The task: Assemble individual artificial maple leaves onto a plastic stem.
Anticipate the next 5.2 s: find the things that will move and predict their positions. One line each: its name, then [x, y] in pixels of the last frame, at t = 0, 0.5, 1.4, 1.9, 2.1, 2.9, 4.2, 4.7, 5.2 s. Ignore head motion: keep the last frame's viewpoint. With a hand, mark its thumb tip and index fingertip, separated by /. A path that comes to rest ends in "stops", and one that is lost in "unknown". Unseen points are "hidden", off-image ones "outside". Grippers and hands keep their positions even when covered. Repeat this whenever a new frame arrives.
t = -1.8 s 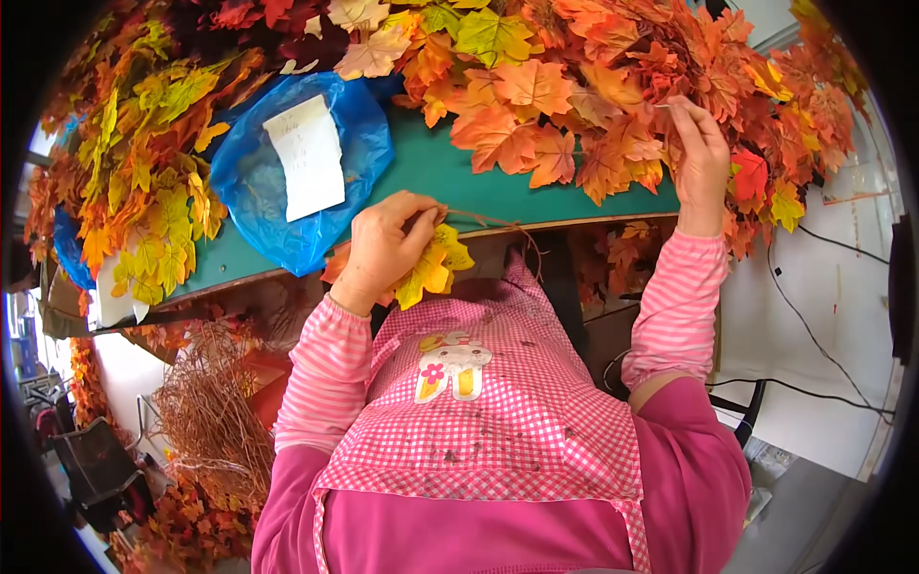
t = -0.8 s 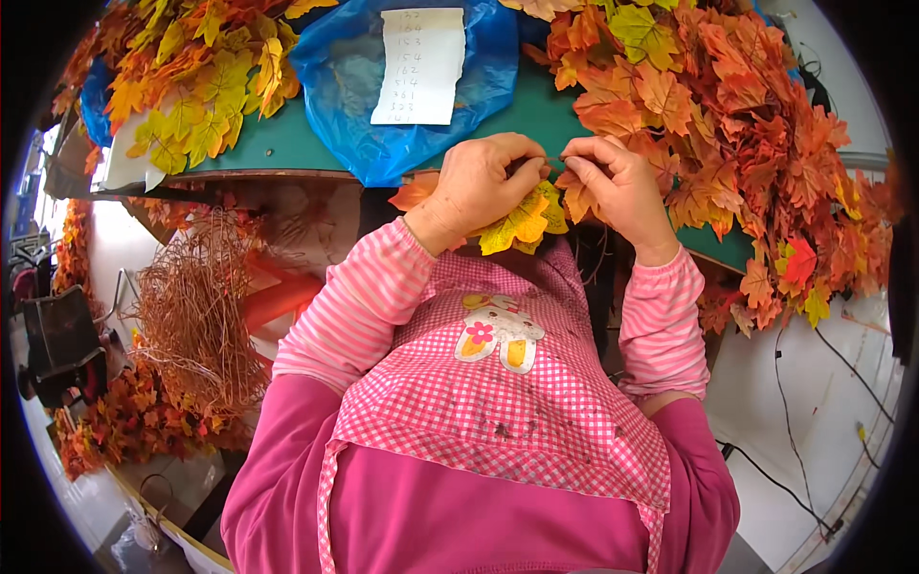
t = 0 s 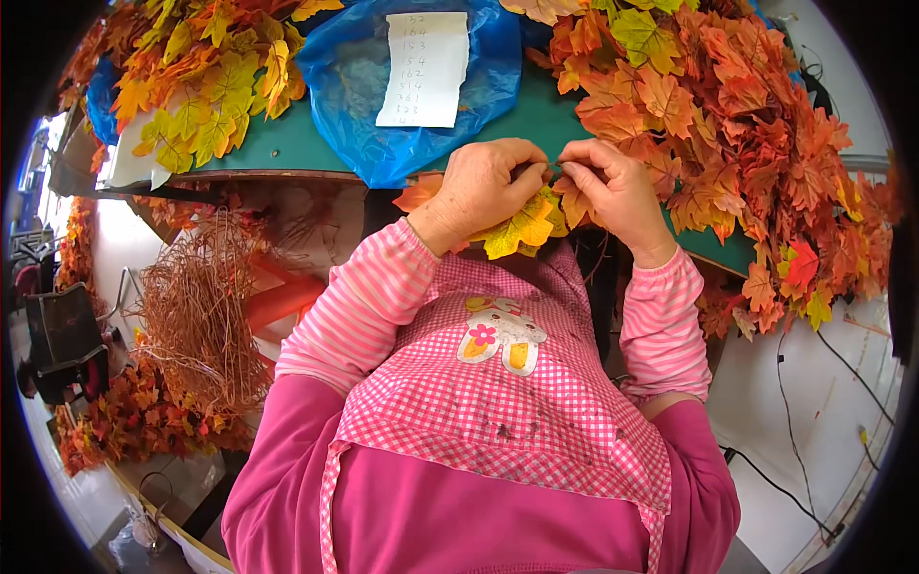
brown plastic stem with maple leaves: [520, 222] [503, 227] [526, 239] [524, 245] [530, 230] [503, 242] stops
salmon-orange maple leaf sprig: hidden hidden hidden hidden hidden [650, 144] [574, 229] [580, 218] [576, 225]
left hand: [538, 167]/[536, 160] [536, 173]/[534, 204] [538, 213]/[544, 199] [540, 195]/[546, 177] [545, 188]/[546, 178] [536, 203]/[542, 191] [537, 176]/[540, 170] [537, 177]/[541, 170] [538, 185]/[539, 179]
right hand: [572, 165]/[565, 159] [552, 203]/[548, 188] [564, 193]/[552, 170] [573, 194]/[571, 188] [577, 193]/[575, 190] [676, 139]/[673, 134] [576, 186]/[575, 178] [580, 175]/[575, 168] [568, 184]/[562, 175]

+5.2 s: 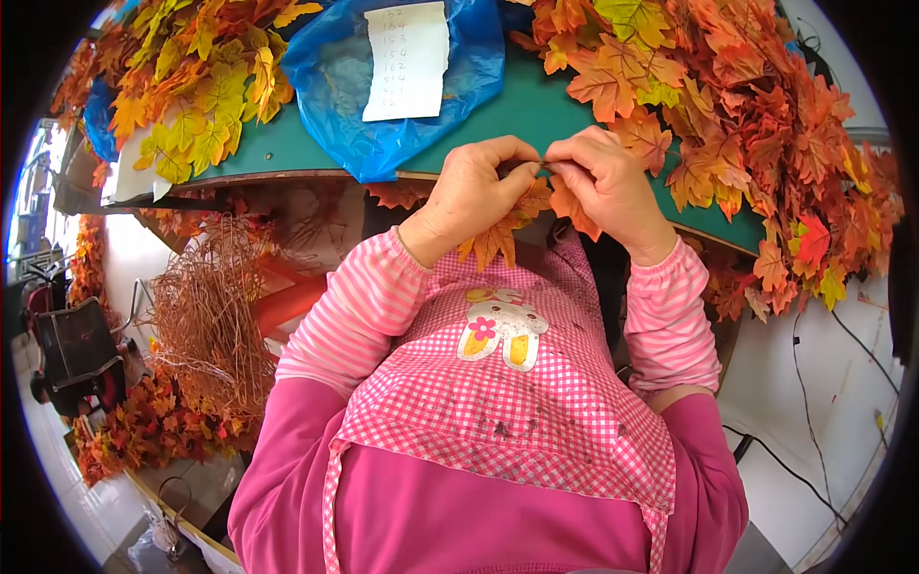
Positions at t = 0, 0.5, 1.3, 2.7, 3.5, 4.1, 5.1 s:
brown plastic stem with maple leaves: [505, 227] [517, 210] [520, 205] [521, 204] [522, 207] [524, 204] [582, 222]
salmon-orange maple leaf sprig: [572, 207] [575, 143] [553, 178] hidden hidden hidden hidden
pile of orange maple leaves: [709, 112] [709, 112] [709, 112] [709, 112] [725, 106] [754, 109] [711, 115]
left hand: [531, 168]/[532, 162] [514, 149]/[512, 150] [529, 159]/[533, 152] [525, 156]/[525, 151] [522, 155]/[521, 150] [525, 155]/[522, 151] [615, 183]/[631, 178]
right hand: [561, 165]/[554, 156] [596, 173]/[581, 181] [558, 206]/[543, 164] [605, 153]/[607, 146] [782, 178]/[785, 173] [865, 155]/[867, 150] [697, 147]/[713, 134]

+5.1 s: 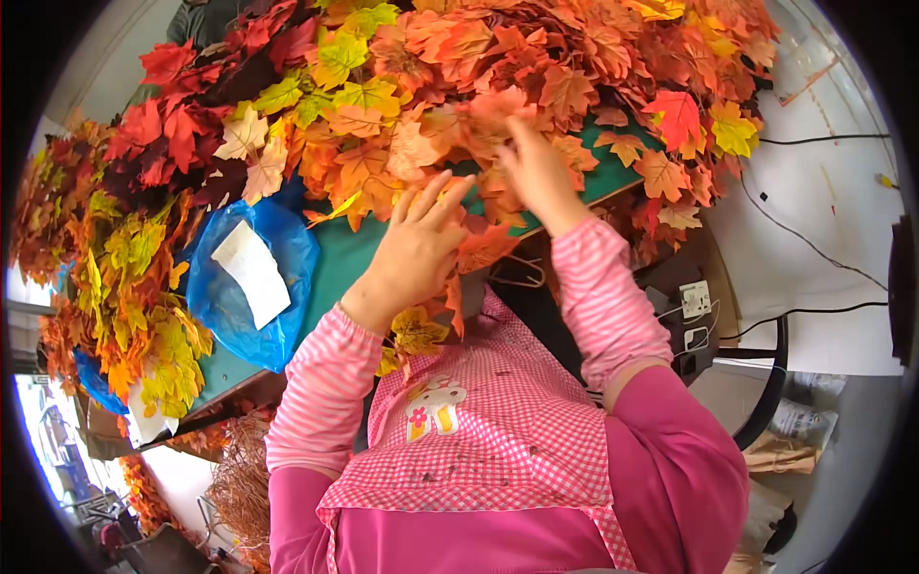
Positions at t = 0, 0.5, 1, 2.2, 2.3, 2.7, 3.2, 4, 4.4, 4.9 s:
brown plastic stem with maple leaves: [438, 301] [451, 298] [457, 296] [462, 315] [483, 289] [456, 324] [395, 360] [376, 349] [373, 346] [386, 341]
yellow-orange maple leaf sprig: hidden hidden hidden [474, 168] [480, 156] [536, 80] [399, 300] [412, 281] [389, 317] [397, 303]
pile of orange maple leaves: [488, 115] [498, 116] [483, 118] [494, 93] [488, 78] [434, 123] stops
left hand: [445, 249]/[452, 236] [477, 238]/[483, 227] [485, 232]/[489, 212] [491, 258]/[492, 244] [487, 265]/[488, 250] [456, 271]/[454, 253] [378, 306]/[381, 296] [362, 301]/[358, 290] [346, 293]/[342, 281] [355, 289]/[351, 278]
right hand: [502, 150]/[511, 123] [563, 159]/[575, 142] [541, 152]/[543, 153] [462, 141]/[455, 138] [477, 130]/[468, 126] [548, 61]/[521, 43] [375, 279]/[369, 271] [393, 239]/[387, 232] [368, 299]/[357, 291] [371, 273]/[362, 266]

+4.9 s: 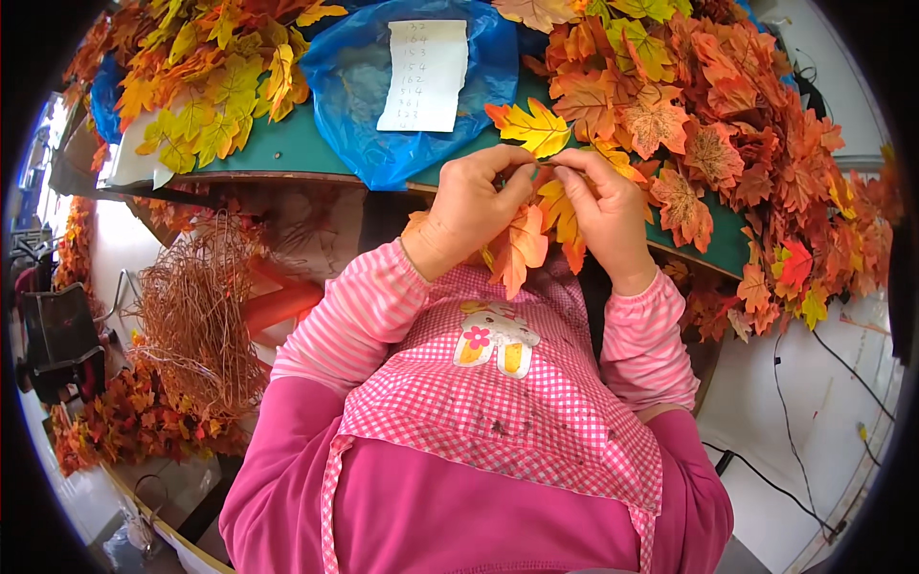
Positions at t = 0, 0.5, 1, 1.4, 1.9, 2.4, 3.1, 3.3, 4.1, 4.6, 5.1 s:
brown plastic stem with maple leaves: [514, 241] [515, 244] [515, 249] [514, 252] [483, 275] [485, 263] [480, 251] [486, 251] [491, 253] [489, 251] [509, 279]
yellow-orange maple leaf sprig: [563, 218] [570, 215] [573, 214] [570, 217] [540, 286] [540, 241] hidden hidden hidden hidden hidden
pale peach maple leaf sprig: hidden hidden hidden hidden hidden hidden hidden hidden outside outside [579, 235]
red-orange maple leaf: hidden hidden hidden hidden hidden hidden [642, 189] [630, 202] [610, 226] stops
left hand: [529, 174]/[527, 161] [531, 176]/[530, 165] [532, 182]/[534, 170] [533, 185]/[537, 173] [516, 220]/[509, 238] [508, 213]/[506, 204] [512, 201]/[512, 197] [517, 200]/[516, 195] [526, 197]/[526, 188] [524, 199]/[525, 187] [543, 236]/[556, 221]
right hand: [562, 174]/[556, 161] [568, 171]/[560, 159] [569, 177]/[564, 167] [562, 184]/[555, 172] [538, 242]/[535, 224] [563, 220]/[553, 194] [620, 142]/[612, 139] [627, 143]/[617, 146] outside outside [577, 194]/[571, 194]

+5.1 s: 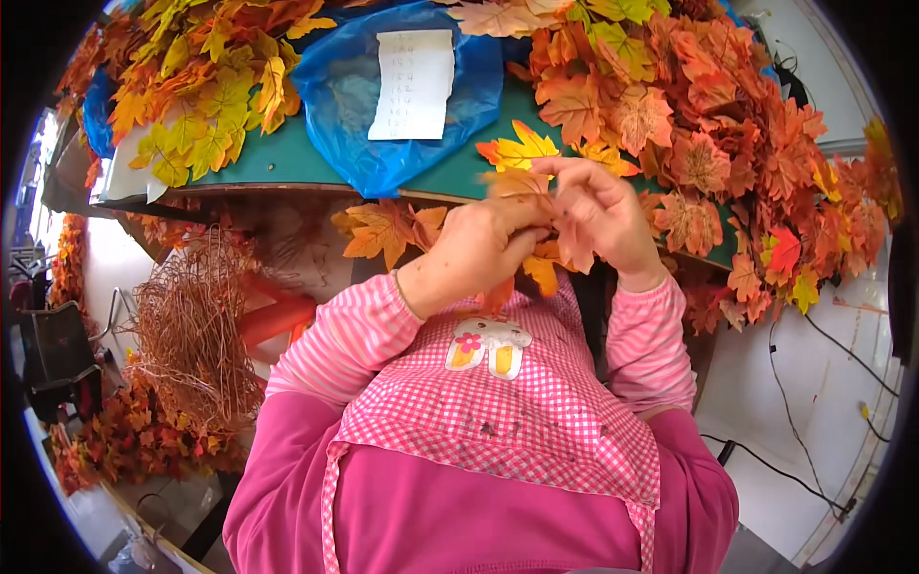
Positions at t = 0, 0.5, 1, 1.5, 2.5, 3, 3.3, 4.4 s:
brown plastic stem with maple leaves: [503, 280] [478, 273] [471, 277] [475, 279] [507, 274] [514, 262] [511, 264] [503, 229]
pale peach maple leaf sprig: [569, 232] [564, 228] [559, 224] [551, 234] [539, 269] [543, 258] [541, 254] [563, 139]
pile of orange maple leaves: [689, 129] [689, 129] [689, 129] [689, 129] [707, 155] [700, 136] [702, 138] [691, 125]
left hand: [534, 236]/[545, 221] [518, 203]/[519, 191] [516, 207]/[519, 196] [515, 207]/[516, 201] [497, 241]/[501, 237] [499, 240]/[504, 236] [496, 238]/[502, 235] [434, 205]/[457, 171]
right hand: [565, 192]/[559, 193] [554, 189]/[546, 185] [551, 187]/[545, 183] [544, 198]/[539, 191] [612, 211]/[660, 173] [656, 147]/[693, 124] [664, 165]/[695, 147] [589, 161]/[560, 164]

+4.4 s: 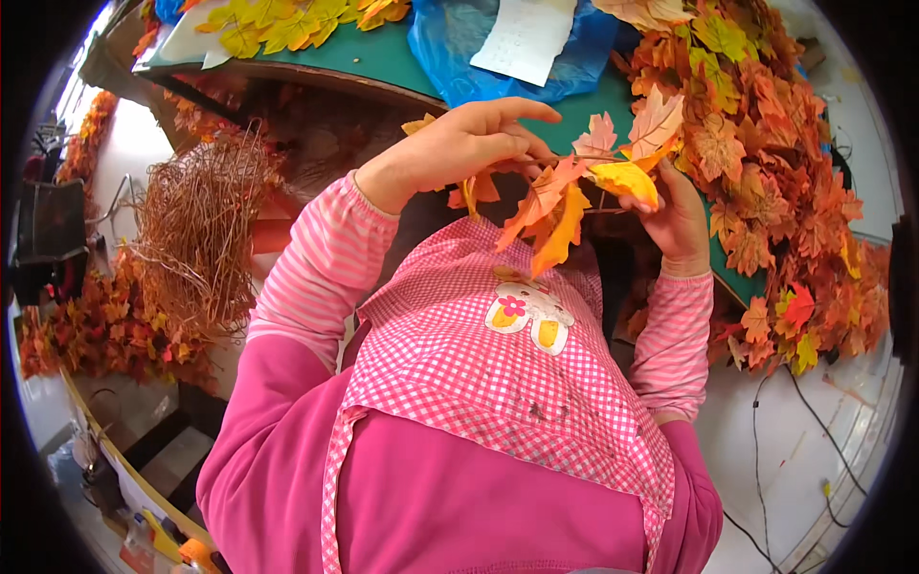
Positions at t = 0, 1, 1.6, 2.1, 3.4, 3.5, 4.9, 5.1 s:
brown plastic stem with maple leaves: [574, 189] [550, 208] [552, 223] [544, 257] [590, 213] [591, 216] [560, 231] [555, 232]
pale peach maple leaf sprig: [653, 126] [588, 177] hidden hidden hidden hidden hidden hidden
left hand: [527, 139]/[553, 119] [542, 166]/[554, 138] [551, 176]/[572, 145] [563, 237]/[559, 236] [588, 177]/[593, 169] [588, 176]/[592, 169] [587, 170]/[583, 170] [580, 161]/[576, 166]
right hand: [664, 157]/[636, 152] [659, 164]/[638, 155] [593, 174]/[584, 175] [585, 235]/[581, 231] [626, 177]/[625, 176] [623, 183]/[622, 182] [609, 181]/[613, 170] [606, 177]/[609, 166]

